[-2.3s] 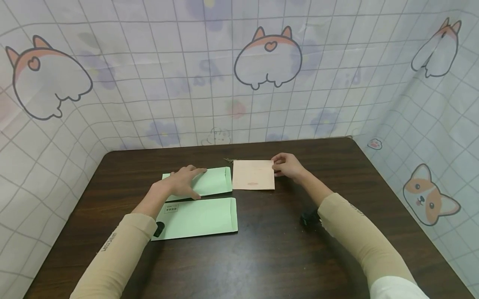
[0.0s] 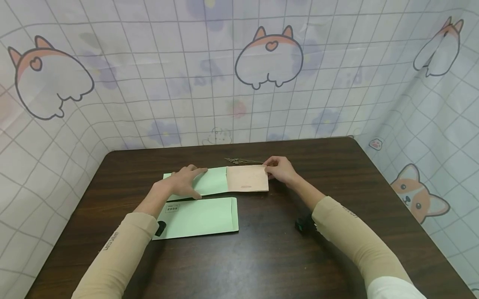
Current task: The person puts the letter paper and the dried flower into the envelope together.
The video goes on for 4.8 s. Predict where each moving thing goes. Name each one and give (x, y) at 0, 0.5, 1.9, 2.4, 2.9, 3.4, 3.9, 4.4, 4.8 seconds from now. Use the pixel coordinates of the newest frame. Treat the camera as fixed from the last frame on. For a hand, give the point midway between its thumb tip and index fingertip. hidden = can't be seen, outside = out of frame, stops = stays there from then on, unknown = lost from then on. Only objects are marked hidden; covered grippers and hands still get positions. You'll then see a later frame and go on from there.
peach letter paper: (248, 179) (245, 179) (239, 177) (238, 178) (236, 178) (235, 178) (233, 179) stops
right hand: (263, 167) (260, 167) (249, 167) (248, 167) (244, 167) (242, 168) (238, 168) (234, 169) (233, 168)

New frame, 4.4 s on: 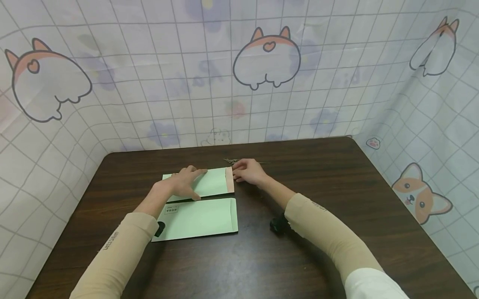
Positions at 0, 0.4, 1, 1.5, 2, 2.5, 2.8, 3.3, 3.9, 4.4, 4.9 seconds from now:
dried flower sprig: (234, 161) (234, 161) (234, 161) (234, 161) (234, 161) (234, 161) (234, 161) (241, 161) (243, 161) (243, 159) (246, 162)
right hand: (233, 170) (232, 169) (228, 169) (228, 170) (243, 171) (258, 163) (263, 161) (262, 161) (263, 164) (264, 164) (264, 169)

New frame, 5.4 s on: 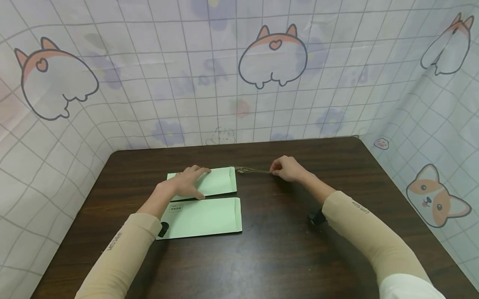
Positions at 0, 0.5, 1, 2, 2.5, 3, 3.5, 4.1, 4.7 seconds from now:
dried flower sprig: (251, 170) (253, 173) (245, 175) (238, 178) (236, 178) (234, 178) (232, 178) hidden hidden
right hand: (271, 171) (274, 171) (266, 173) (249, 175) (245, 174) (241, 175) (238, 175) (233, 173) unknown

